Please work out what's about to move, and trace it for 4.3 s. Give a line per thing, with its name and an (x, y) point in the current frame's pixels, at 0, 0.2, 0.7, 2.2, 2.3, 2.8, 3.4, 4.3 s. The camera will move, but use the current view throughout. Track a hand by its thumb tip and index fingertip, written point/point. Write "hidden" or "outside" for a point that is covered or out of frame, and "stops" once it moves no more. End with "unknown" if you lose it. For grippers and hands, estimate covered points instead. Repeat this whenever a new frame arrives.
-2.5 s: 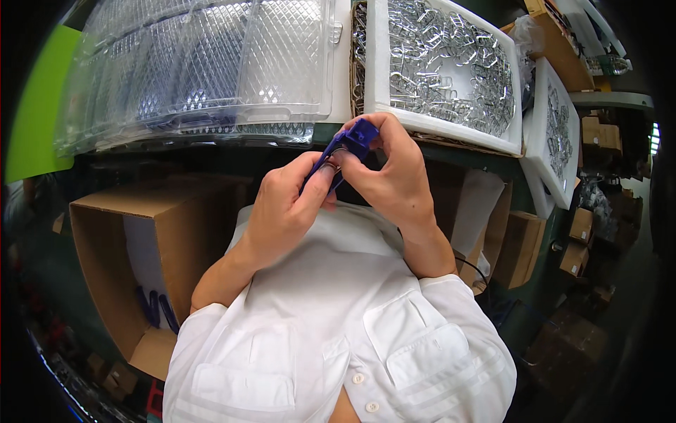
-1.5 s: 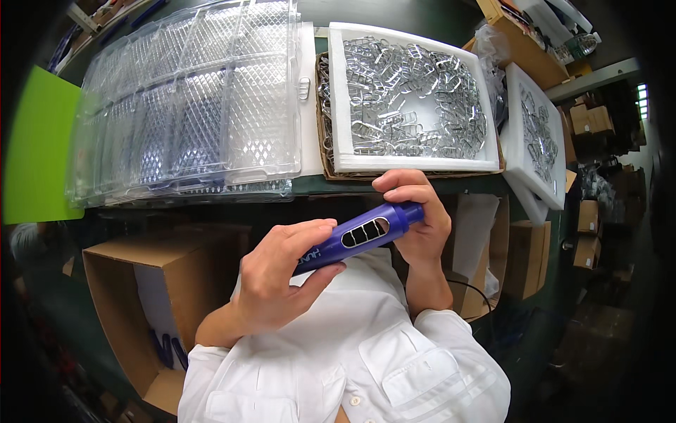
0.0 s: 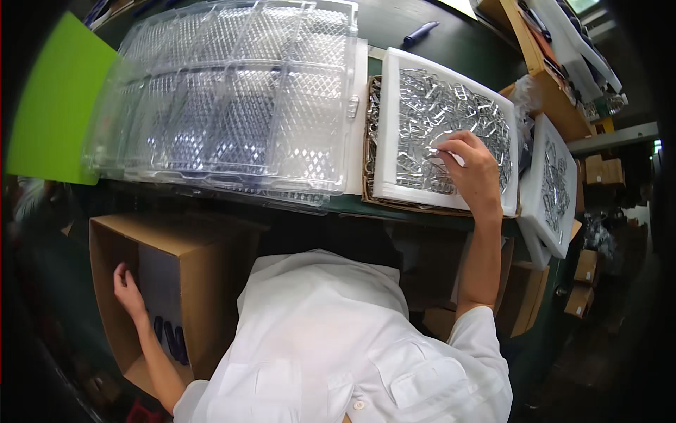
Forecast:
purple plastic housing: hidden hidden (216, 264) (143, 267) (135, 273) (341, 233) (344, 240) (340, 225)
chrome button frame: (435, 152) hidden hidden hidden hidden (353, 254) (341, 244) (337, 229)
left hand: (124, 271)/(121, 263) (191, 310)/(185, 305) (213, 276)/(205, 271) (143, 285)/(142, 280) (135, 292)/(138, 280) (327, 260)/(337, 244) (329, 262)/(343, 240) (335, 238)/(345, 232)
right hand: (443, 154)/(443, 146) (468, 150)/(464, 128) (479, 134)/(477, 129) (484, 173)/(482, 162) (473, 178)/(472, 166) (366, 243)/(373, 235) (354, 230)/(364, 223) (345, 221)/(356, 206)

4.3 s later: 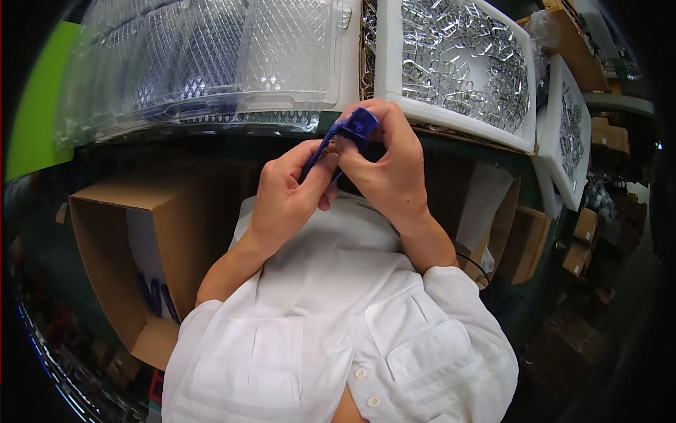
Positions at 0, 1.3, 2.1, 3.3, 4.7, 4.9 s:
purple plastic housing: (336, 148) outside outside stops
purple plastic housing: hidden hidden hidden (164, 238) (412, 175) (413, 173)
chrome button frame: (332, 151) outside hidden hidden hidden hidden
chrome button frame: hidden (467, 77) hidden (480, 88) (419, 179) (417, 178)
left hand: (330, 162)/(342, 155) outside (97, 242)/(92, 233) (165, 255)/(173, 242) (386, 199)/(399, 178) (396, 198)/(403, 176)
right hand: (342, 140)/(355, 120) (466, 98)/(469, 86) (474, 91)/(476, 84) (496, 91)/(489, 84) (435, 168)/(447, 163) (435, 163)/(447, 164)

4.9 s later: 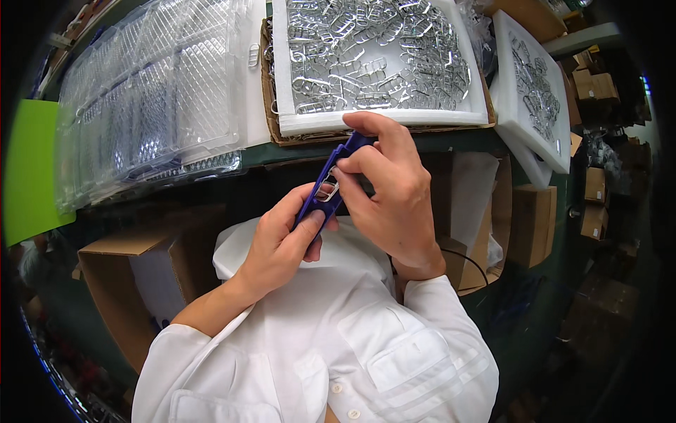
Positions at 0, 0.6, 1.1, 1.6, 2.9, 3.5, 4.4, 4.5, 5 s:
purple plastic housing: (328, 184) (335, 173) (329, 174) (328, 205) (327, 185) (326, 167) (318, 146) (318, 152) (323, 142)
chrome button frame: (327, 188) (330, 175) (334, 186) (339, 200) (336, 192) (339, 168) (329, 149) stops
left hand: (320, 212)/(330, 188) (328, 185)/(337, 186) (311, 198)/(323, 178) (320, 243)/(299, 187) (321, 212)/(318, 190) (322, 186)/(319, 159) (308, 165)/(312, 141) (304, 169)/(314, 146) (315, 155)/(306, 140)
right hand: (347, 169)/(354, 167) (338, 171)/(354, 142) (333, 168)/(344, 138) (359, 180)/(367, 147) (324, 202)/(341, 145) (326, 172)/(345, 126) (316, 156)/(322, 115) (315, 162)/(320, 120) (345, 160)/(335, 126)

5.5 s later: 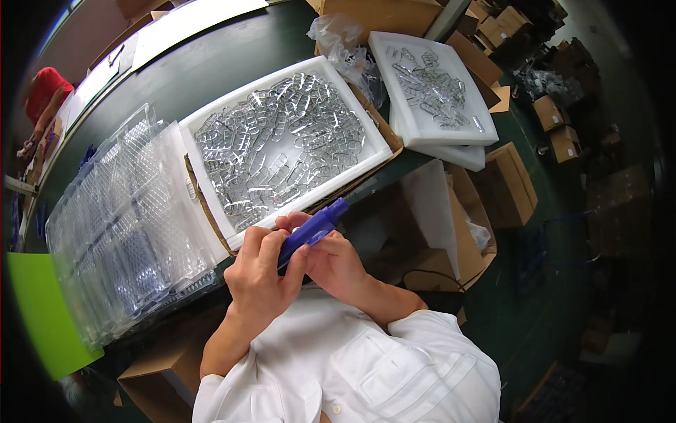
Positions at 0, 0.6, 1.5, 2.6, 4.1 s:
purple plastic housing: (306, 235) (225, 243) (237, 266) (252, 276) (260, 265)
chrome button frame: (356, 171) (444, 100) hidden hidden hidden
chrome button frame: hidden hidden (336, 135) (245, 275) (261, 267)
left hand: (301, 246)/(284, 234) (206, 246)/(239, 233) (217, 273)/(242, 248) (252, 295)/(258, 269) (259, 273)/(259, 273)
right hand: (311, 234)/(288, 216) (443, 106)/(445, 96) (342, 135)/(332, 120) (253, 261)/(252, 257) (261, 260)/(254, 238)

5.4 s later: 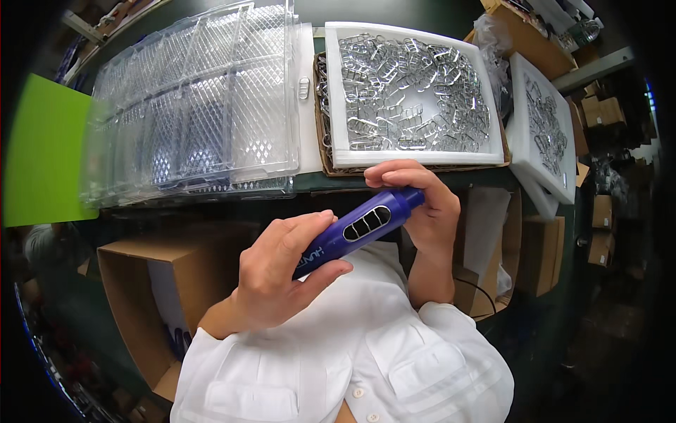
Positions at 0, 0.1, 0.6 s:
purple plastic housing: (356, 229) (359, 227) outside
left hand: (345, 265)/(330, 213) (348, 259)/(335, 212) outside
right hand: (388, 202)/(384, 176) (388, 194)/(385, 165) (433, 167)/(437, 147)

